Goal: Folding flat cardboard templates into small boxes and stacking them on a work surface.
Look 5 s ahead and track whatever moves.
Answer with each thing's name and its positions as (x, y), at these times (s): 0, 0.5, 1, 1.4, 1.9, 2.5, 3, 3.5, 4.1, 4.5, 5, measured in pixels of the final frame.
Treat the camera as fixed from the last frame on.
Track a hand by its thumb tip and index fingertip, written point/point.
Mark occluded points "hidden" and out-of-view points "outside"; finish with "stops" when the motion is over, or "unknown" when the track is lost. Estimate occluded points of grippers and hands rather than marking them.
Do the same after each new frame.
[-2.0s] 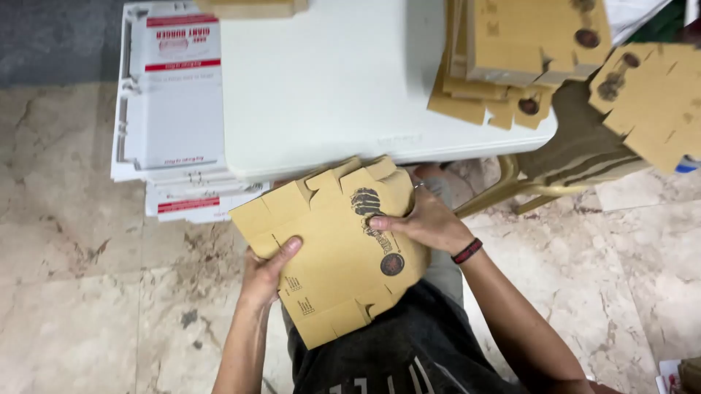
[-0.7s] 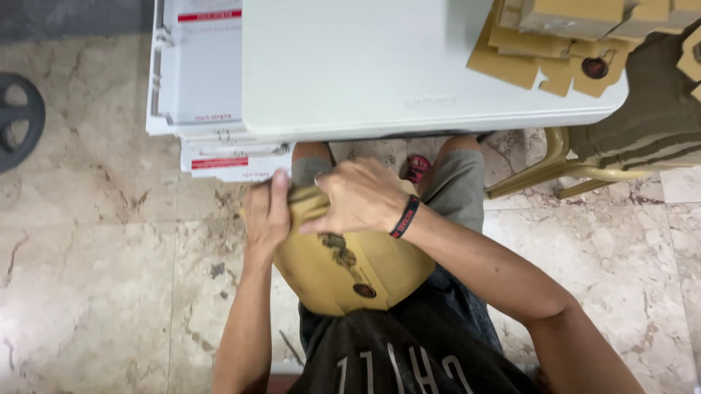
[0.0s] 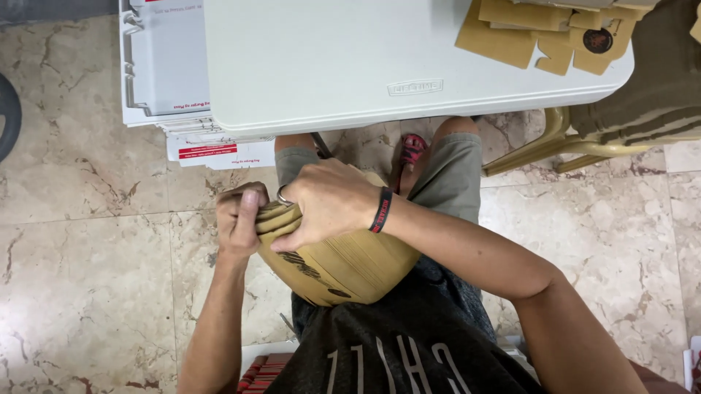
bundle of brown cardboard templates: (337, 252) (339, 244) (335, 240) (322, 248) (334, 243) (331, 238) stops
left hand: (253, 192)/(263, 223) (243, 188)/(261, 220) (228, 183)/(244, 218) (217, 200)/(241, 234) (224, 202)/(247, 235) stops
right hand: (271, 247)/(304, 221) (290, 250)/(319, 205) (386, 247)/(363, 222) (389, 243)/(371, 233) (389, 222)/(359, 174) (385, 209)/(363, 209) (390, 256)/(363, 230) (390, 228)/(362, 222) (393, 252)/(366, 222) (385, 256)/(353, 224) (385, 254)/(358, 219)

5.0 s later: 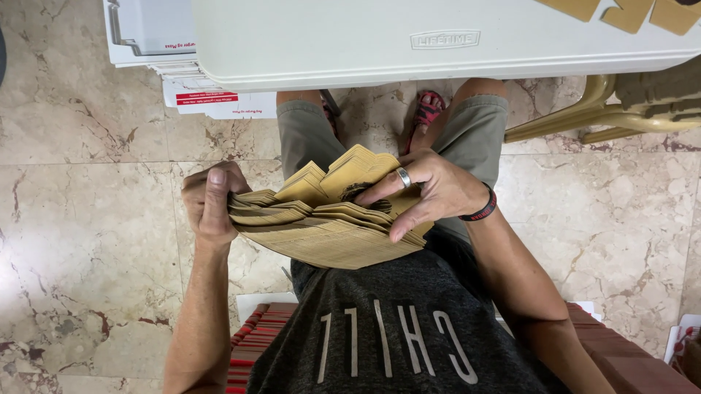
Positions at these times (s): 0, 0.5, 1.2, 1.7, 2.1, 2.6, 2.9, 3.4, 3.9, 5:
bundle of brown cardboard templates: (329, 214) (328, 216) (327, 214) (324, 210) (326, 210) (327, 211) (324, 208) (322, 206) stops
left hand: (217, 170)/(242, 207) (219, 169)/(245, 204) (218, 170)/(244, 206) (219, 173)/(237, 204) (220, 173)/(237, 205) (221, 171)/(244, 204) (221, 173)/(239, 203) (221, 173)/(239, 203) (223, 162)/(250, 185) (229, 153)/(251, 185)
right hand: (392, 240)/(364, 199) (389, 252)/(358, 200) (384, 235)/(360, 201) (378, 253)/(349, 182) (378, 242)/(350, 180) (373, 192)/(372, 154) (380, 213)/(346, 189) (373, 239)/(343, 182) (373, 244)/(340, 188) (359, 186)/(336, 180)

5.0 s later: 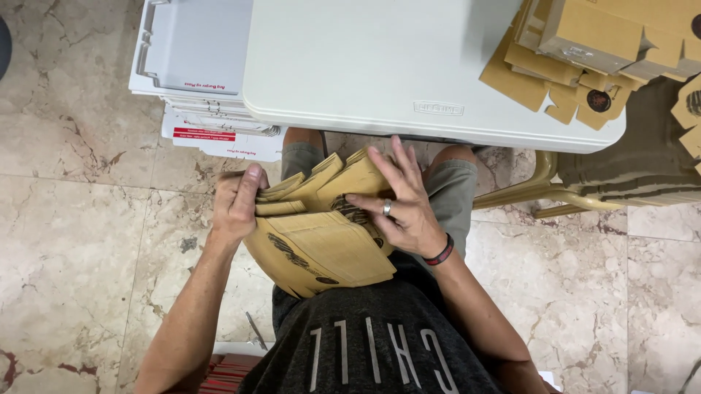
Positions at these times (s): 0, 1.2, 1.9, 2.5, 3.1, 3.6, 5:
right hand: (366, 207)/(349, 199) (368, 231)/(349, 204) (363, 245)/(349, 203) (367, 218)/(344, 207) (362, 252)/(346, 206) (356, 207)/(353, 189) (351, 253)/(338, 213)

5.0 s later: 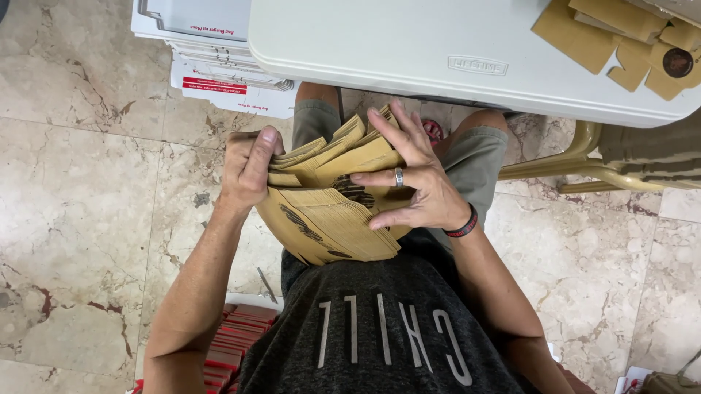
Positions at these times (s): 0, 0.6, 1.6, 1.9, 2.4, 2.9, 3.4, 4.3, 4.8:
right hand: (366, 228)/(354, 183) (369, 189)/(361, 165) (363, 228)/(355, 187) (366, 199)/(350, 191) (358, 231)/(349, 185) (358, 224)/(349, 185) (350, 236)/(344, 179) (347, 233)/(341, 182) (351, 213)/(345, 182)

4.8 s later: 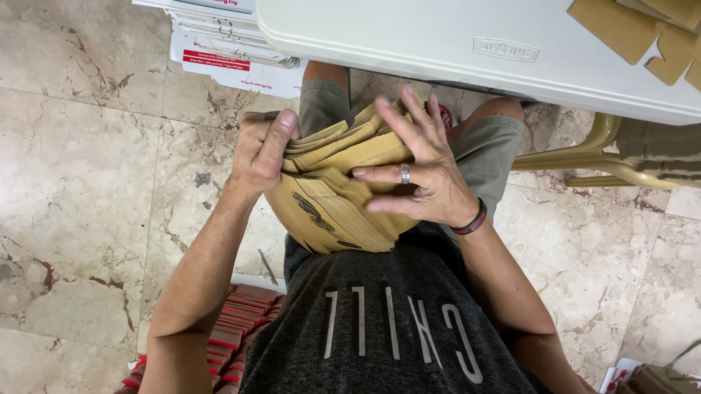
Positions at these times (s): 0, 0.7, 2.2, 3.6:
right hand: (363, 203)/(358, 171) (357, 218)/(353, 174) (362, 193)/(361, 159) (354, 207)/(348, 178)

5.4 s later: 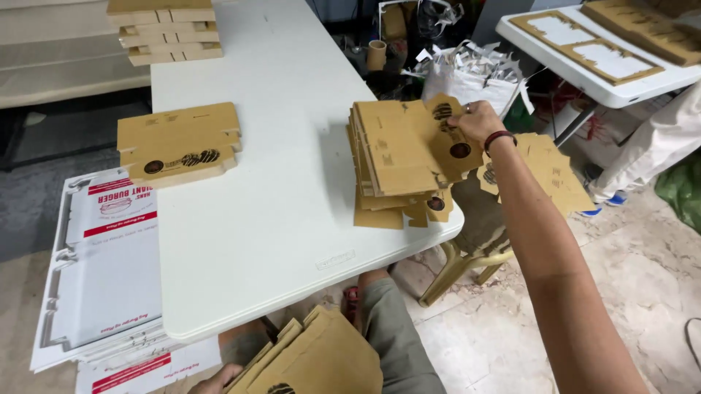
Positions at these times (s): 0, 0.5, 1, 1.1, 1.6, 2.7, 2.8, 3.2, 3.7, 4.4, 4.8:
bundle of brown cardboard templates: hidden outside outside outside (125, 249) (237, 221) (236, 220) (229, 212) (239, 219) (233, 207) (189, 154)
right hand: (448, 115)/(461, 119) (377, 335)/(365, 315) outside outside (214, 243)/(220, 171) (298, 212)/(299, 187) (293, 210)/(295, 178) (294, 200)/(291, 173) (299, 211)/(298, 183) (300, 203)/(302, 187) (265, 147)/(264, 150)

